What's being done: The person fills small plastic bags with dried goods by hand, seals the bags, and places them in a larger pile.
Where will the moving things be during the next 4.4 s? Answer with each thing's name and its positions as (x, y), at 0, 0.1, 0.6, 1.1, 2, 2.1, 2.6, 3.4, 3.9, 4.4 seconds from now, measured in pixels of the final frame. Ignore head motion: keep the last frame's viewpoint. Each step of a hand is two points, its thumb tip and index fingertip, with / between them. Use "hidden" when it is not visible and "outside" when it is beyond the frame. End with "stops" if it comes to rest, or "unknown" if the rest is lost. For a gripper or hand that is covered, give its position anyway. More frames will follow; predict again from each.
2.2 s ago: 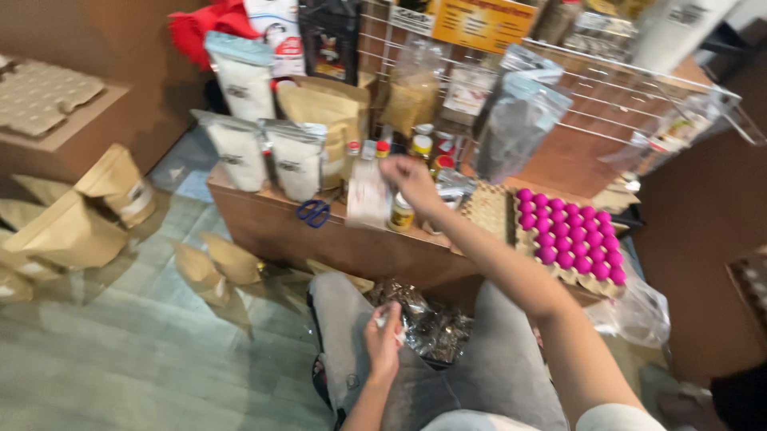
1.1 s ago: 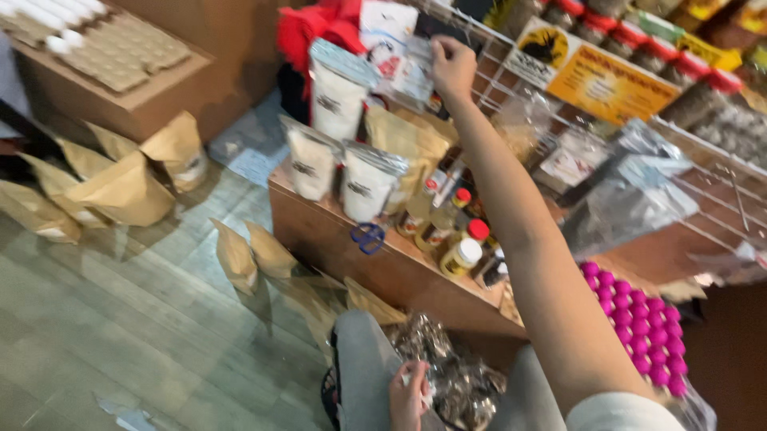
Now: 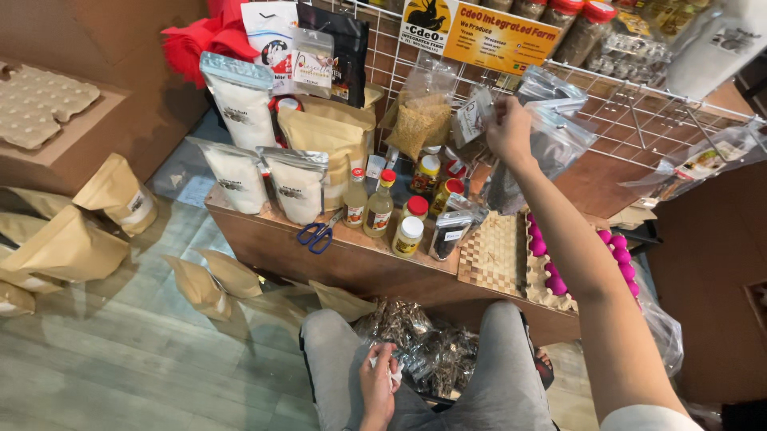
crumpled white tissue: (389, 370) (390, 369) (392, 370) (390, 370) (399, 368) (404, 368) (370, 327) (339, 334) (357, 311) hidden
clear packet with white label: (472, 117) (475, 117) (326, 105) (299, 56) hidden hidden hidden hidden hidden hidden
left hand: (389, 350)/(396, 355) (389, 350)/(396, 355) (392, 346)/(400, 353) (393, 346)/(399, 353) (397, 350)/(399, 353) (401, 345)/(407, 346) (364, 314)/(373, 308) (315, 312)/(334, 329) (358, 291)/(357, 305) (350, 294)/(347, 308)
right hand: (492, 121)/(495, 106) (501, 119)/(496, 109) (343, 83)/(332, 69) (307, 31)/(296, 15) (432, 297)/(428, 289) (440, 327)/(436, 322) (437, 320)/(434, 318) (400, 349)/(395, 350) (392, 353)/(389, 353) (424, 342)/(415, 340)

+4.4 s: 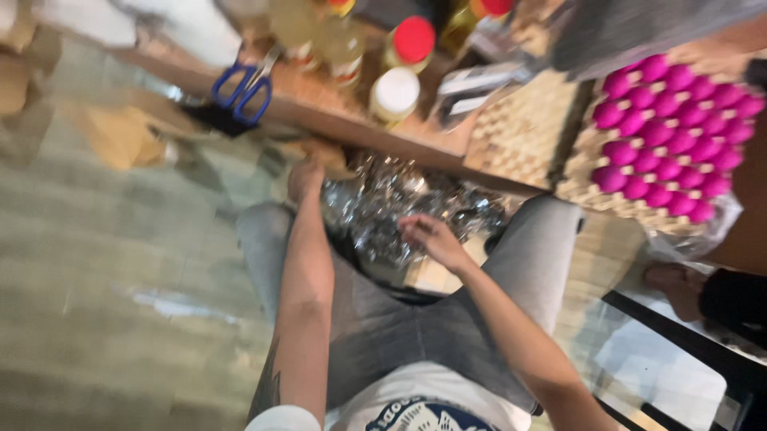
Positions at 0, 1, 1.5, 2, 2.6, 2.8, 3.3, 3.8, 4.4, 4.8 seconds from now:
crumpled white tissue: hidden hidden hidden hidden (365, 182) (323, 191) (292, 223) (313, 205) (325, 203) (359, 239)
clear bag of dried fish: hidden hidden hidden hidden hidden hidden hidden hidden (402, 183) (409, 219)
left hand: (316, 159)/(316, 173) (296, 147)/(292, 156) (273, 136)/(276, 152) (301, 133)/(315, 160) (361, 147)/(359, 155) (303, 156)/(312, 172) (283, 204)/(271, 202) (321, 197)/(308, 199) (337, 194)/(325, 187) (362, 238)/(348, 216)
right hand: (403, 233)/(394, 227) (403, 225)/(398, 221) (401, 224)/(395, 221) (391, 222)/(387, 220) (441, 220)/(442, 213) (429, 222)/(427, 214) (427, 199)/(428, 198) (412, 185)/(435, 175) (405, 197)/(411, 182) (417, 238)/(409, 223)

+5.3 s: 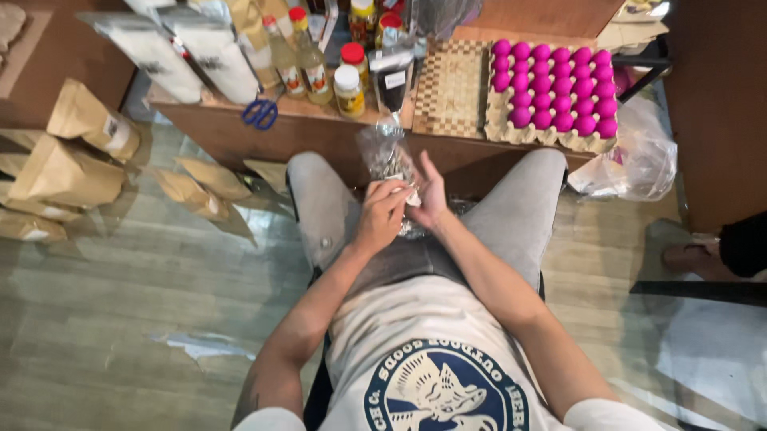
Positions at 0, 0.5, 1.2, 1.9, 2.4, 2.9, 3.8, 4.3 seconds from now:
crumpled white tissue: (407, 193) (403, 187) (412, 190) (391, 163) (384, 171) (380, 195) (398, 164) (380, 134)
clear bag of dried fish: (387, 162) (389, 166) (399, 159) (403, 176) (399, 175) (410, 166) (405, 182) (411, 182)
left hand: (405, 203)/(416, 195) (390, 195)/(404, 186) (403, 200)/(413, 195) (383, 179)/(389, 172) (379, 190)/(385, 182) (384, 200)/(382, 189) (399, 180)/(405, 171) (369, 153)/(372, 136)
right hand: (419, 157)/(395, 156) (409, 165)/(394, 160) (419, 159)/(401, 161) (421, 157)/(401, 163) (433, 158)/(406, 160) (426, 153)/(405, 152) (407, 175)/(391, 180) (419, 169)/(395, 157)

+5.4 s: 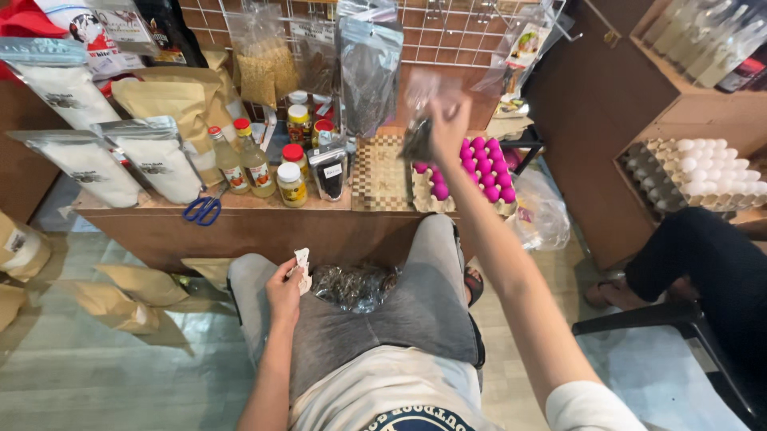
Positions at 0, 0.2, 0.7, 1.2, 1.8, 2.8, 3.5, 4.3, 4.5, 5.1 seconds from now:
crumpled white tissue: (302, 269) (301, 270) (303, 270) (304, 271) (298, 262) (260, 244) (255, 240) (337, 271) (327, 269) (318, 244)
clear bag of dried fish: (421, 120) (435, 79) (439, 80) (433, 87) hidden hidden hidden hidden (438, 81) (438, 81)
clear bag of dried fish: hidden hidden hidden hidden hidden hidden (299, 231) (328, 256) (336, 263) (341, 272)
left hand: (303, 270)/(298, 258) (302, 271)/(299, 258) (303, 271)/(302, 260) (304, 272)/(302, 261) (296, 263)/(290, 253) (261, 249)/(250, 241) (261, 241)/(250, 232) (337, 273)/(332, 261) (328, 276)/(323, 266) (326, 262)/(326, 249)
right hand: (429, 100)/(447, 96) (447, 53)/(476, 20) (448, 46)/(449, 19) (440, 49)/(447, 27) (359, 227)/(354, 222) (328, 223)/(325, 216) (302, 217)/(304, 211) (335, 262)/(329, 257) (355, 264)/(350, 265) (359, 272)/(355, 273)

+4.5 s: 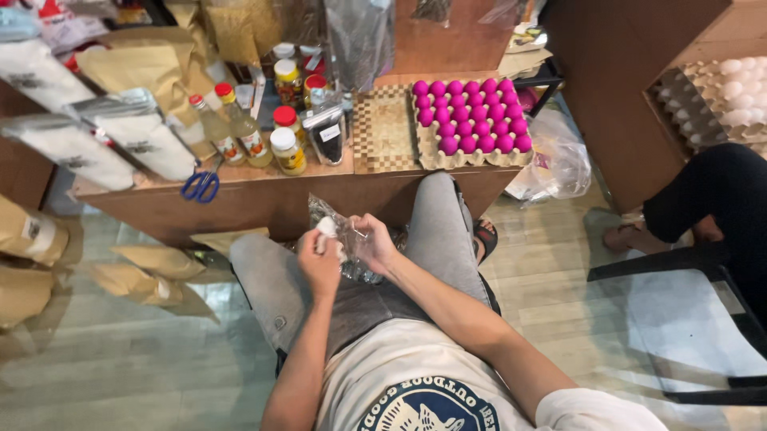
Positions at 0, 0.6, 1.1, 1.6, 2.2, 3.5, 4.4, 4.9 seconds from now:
crumpled white tissue: (328, 233) (315, 210) (310, 208) (327, 228) (325, 259) (346, 203) (340, 208) (369, 231)
clear bag of dried fish: (337, 227) (342, 237) (341, 239) (331, 246) (317, 227) (343, 208) (339, 205) (353, 207)
left hand: (330, 241)/(324, 231) (325, 228)/(325, 213) (320, 221)/(317, 209) (318, 236)/(329, 228) (305, 232)/(322, 224) (367, 226)/(352, 203) (375, 230)/(355, 210) (396, 262)/(380, 233)
right hand: (356, 227)/(352, 228) (361, 235)/(357, 237) (361, 234)/(361, 239) (329, 257)/(335, 212) (325, 244)/(333, 199) (363, 206)/(342, 205) (375, 199)/(343, 198) (381, 197)/(348, 200)

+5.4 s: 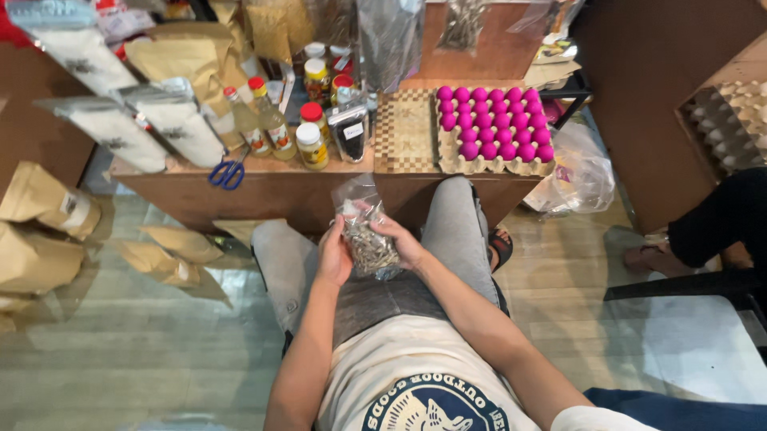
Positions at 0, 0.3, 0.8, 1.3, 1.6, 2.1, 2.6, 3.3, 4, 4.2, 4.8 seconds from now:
crumpled white tissue: (349, 211) (334, 219) (331, 226) (332, 236) (338, 239) (334, 239) (336, 239) (288, 228) (292, 242) (296, 241) (333, 229)
clear bag of dried fish: (366, 230) (363, 236) (359, 231) (412, 112) (478, 13) (466, 16) (466, 16) hidden hidden hidden hidden
clear bag of dried fish: hidden hidden hidden hidden hidden hidden hidden hidden hidden (362, 265) (356, 235)
left hand: (343, 217)/(353, 213) (344, 220)/(353, 224) (352, 223)/(350, 237) (348, 225)/(343, 234) (352, 230)/(348, 237) (347, 231)/(344, 241) (349, 233)/(346, 242) (302, 226)/(302, 235) (285, 234)/(292, 229) (293, 234)/(297, 229) (348, 236)/(335, 215)
right hand: (368, 229)/(358, 207) (367, 239)/(354, 214) (369, 211)/(365, 207) (426, 79)/(432, 85) outside outside outside (369, 185)/(363, 191) (360, 260)/(359, 260) (365, 254)/(361, 252) (352, 211)/(348, 205)

